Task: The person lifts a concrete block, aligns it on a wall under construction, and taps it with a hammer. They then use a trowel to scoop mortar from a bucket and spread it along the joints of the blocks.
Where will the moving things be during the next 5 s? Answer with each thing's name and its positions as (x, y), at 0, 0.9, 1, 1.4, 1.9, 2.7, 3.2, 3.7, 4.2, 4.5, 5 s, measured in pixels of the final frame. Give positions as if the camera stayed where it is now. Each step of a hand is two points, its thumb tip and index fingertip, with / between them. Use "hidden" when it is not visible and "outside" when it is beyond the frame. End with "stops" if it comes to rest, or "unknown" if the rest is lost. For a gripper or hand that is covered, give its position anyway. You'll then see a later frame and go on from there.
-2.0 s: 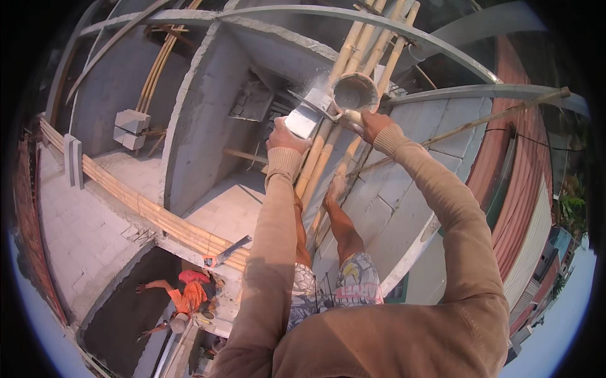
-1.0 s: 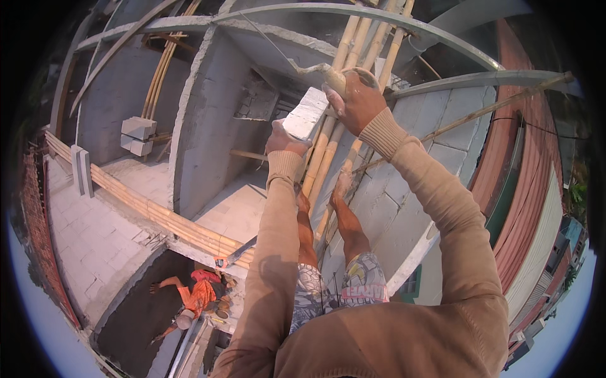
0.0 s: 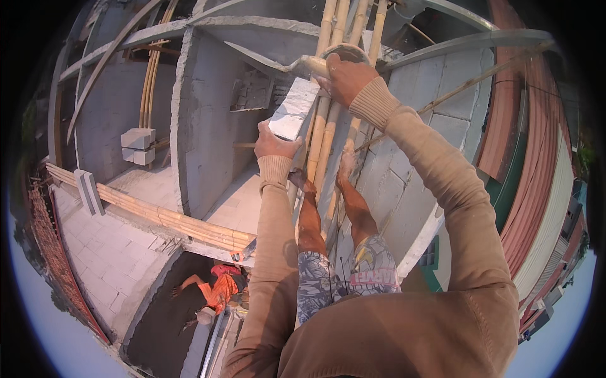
light grey concrete block: (294, 111) (282, 119) (286, 123) (271, 137) (281, 123) hidden (517, 291) (526, 199) (510, 142) (507, 135) (504, 129)
wooden-handled trowel: (279, 65) (342, 113) (334, 132) (324, 129) stops
left hand: (299, 138)/(270, 123) (288, 145)/(255, 135) (288, 148)/(253, 137) (269, 167)/(249, 157) (289, 147)/(250, 135) unknown
right hand: (325, 91)/(342, 79) (350, 139)/(364, 139) (341, 148)/(353, 148) (318, 151)/(328, 151) (279, 186)/(299, 159) (435, 292)/(502, 247) (494, 345)/(510, 329) (520, 230)/(529, 230) (512, 159)/(520, 169) (504, 153)/(515, 164) (501, 146)/(512, 158)

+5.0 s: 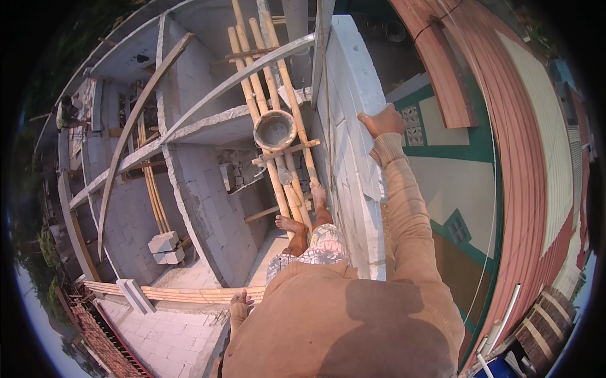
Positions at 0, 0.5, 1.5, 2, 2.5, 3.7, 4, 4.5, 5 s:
light grey concrete block: (360, 102) (365, 107) (389, 103) (390, 104) (387, 105) (407, 124) (402, 115) (398, 105) (391, 106)
left hand: (244, 289)/(242, 293) (248, 279)/(249, 283) (383, 154)/(350, 136) (390, 151)/(357, 129) (387, 149)/(359, 130) (399, 189)/(370, 180) (399, 192)/(369, 180) (399, 194)/(370, 182) (396, 196)/(368, 183)
right hand: (363, 116)/(388, 112) (362, 114)/(390, 108) (364, 72)/(372, 79) (367, 79)/(384, 77) (364, 76)/(379, 76) (358, 48)/(376, 45) (360, 49)/(380, 46) (358, 53)/(373, 49) (356, 57)/(372, 53)

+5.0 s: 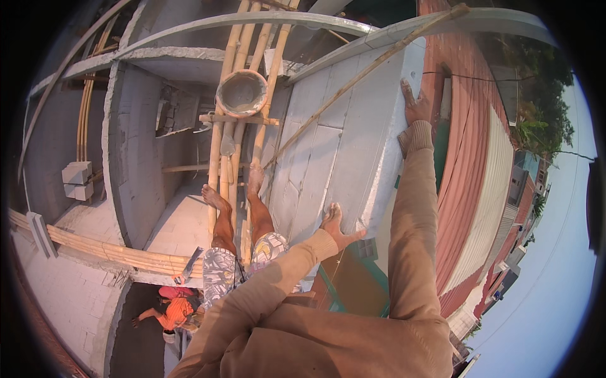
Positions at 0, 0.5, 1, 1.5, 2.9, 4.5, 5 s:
light grey concrete block: (383, 132) (352, 119) (345, 114) (372, 131) (386, 150) (357, 135) (366, 146)
left hand: (362, 234)/(333, 205) (354, 232)/(325, 204) (337, 227)/(318, 202) (192, 231)/(179, 229) (205, 258)/(206, 258) (368, 205)/(343, 187) (364, 200)/(341, 181)
right hand: (401, 81)/(411, 83) (393, 74)/(401, 77) (393, 74)/(399, 74) (455, 98)/(464, 109) (258, 247)/(258, 245) (369, 195)/(355, 187) (370, 207)/(358, 199)

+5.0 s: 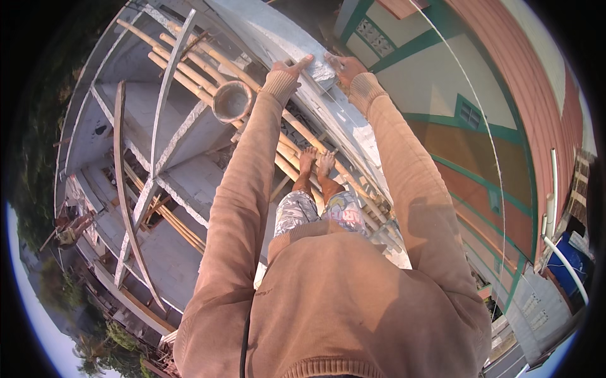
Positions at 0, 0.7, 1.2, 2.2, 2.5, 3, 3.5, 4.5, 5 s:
light grey concrete block: (279, 36) (268, 36) (268, 31) (268, 31) (268, 31) (268, 31) (268, 31) (261, 29) (266, 26)
green-handled claw hammer: hidden hidden hidden hidden hidden (347, 222) (344, 227) (413, 142) (331, 16)
left hand: (311, 57)/(296, 68) (302, 57)/(291, 67) (290, 48)/(274, 46) (290, 33)/(235, 33) (277, 36)/(225, 37) (291, 37)/(246, 36) (301, 36)/(266, 33) (306, 60)/(288, 66) (317, 60)/(293, 66)
right hand: (323, 56)/(326, 63) (361, 79)/(377, 71) (364, 226)/(375, 229) (338, 219)/(338, 222) (343, 219)/(342, 223) (344, 219)/(340, 222) (342, 220)/(334, 220) (408, 170)/(415, 165) (338, 46)/(346, 34)

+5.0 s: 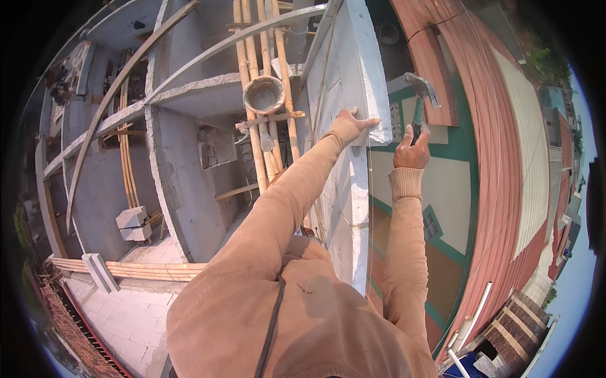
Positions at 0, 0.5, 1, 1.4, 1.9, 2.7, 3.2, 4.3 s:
green-handled claw hammer: (419, 109) (409, 84) (390, 63) (381, 23) (375, 11) (381, 51) (371, 46) hidden
left hand: (378, 125)/(352, 113) (383, 132)/(356, 119) (383, 133)/(357, 119) (382, 134)/(355, 120) (378, 133)/(351, 121) (376, 135)/(348, 118) (381, 119)/(350, 98) (382, 55)/(346, 35)
right hand: (408, 131)/(417, 126) (402, 102)/(410, 96) (397, 77)/(404, 74) (389, 31)/(395, 31) (379, 22)/(385, 21) (380, 51)/(377, 55) (374, 49)/(370, 51) (367, 50)/(369, 51)

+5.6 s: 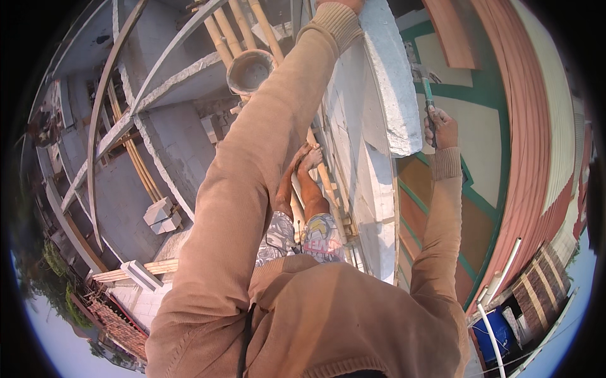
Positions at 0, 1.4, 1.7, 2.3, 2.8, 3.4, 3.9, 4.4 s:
light grey concrete block: (383, 66) (381, 58) (376, 49) (362, 30) (361, 32) (368, 27) (371, 28) (380, 40)
green-handled claw hammer: (427, 93) hidden hidden outside outside (399, 18) (417, 8) (446, 95)
left hand: outside (361, 115)/(366, 131) (368, 102)/(358, 108) (402, 92)/(360, 77) (401, 92)/(360, 79) (410, 116)/(360, 96) (415, 117)/(364, 95) (406, 127)/(371, 111)
right hand: (430, 107)/(426, 113) (401, 114)/(398, 112) (407, 112)/(406, 109) outside outside (397, 23)/(388, 23) (413, 23)/(411, 22) (444, 116)/(448, 108)

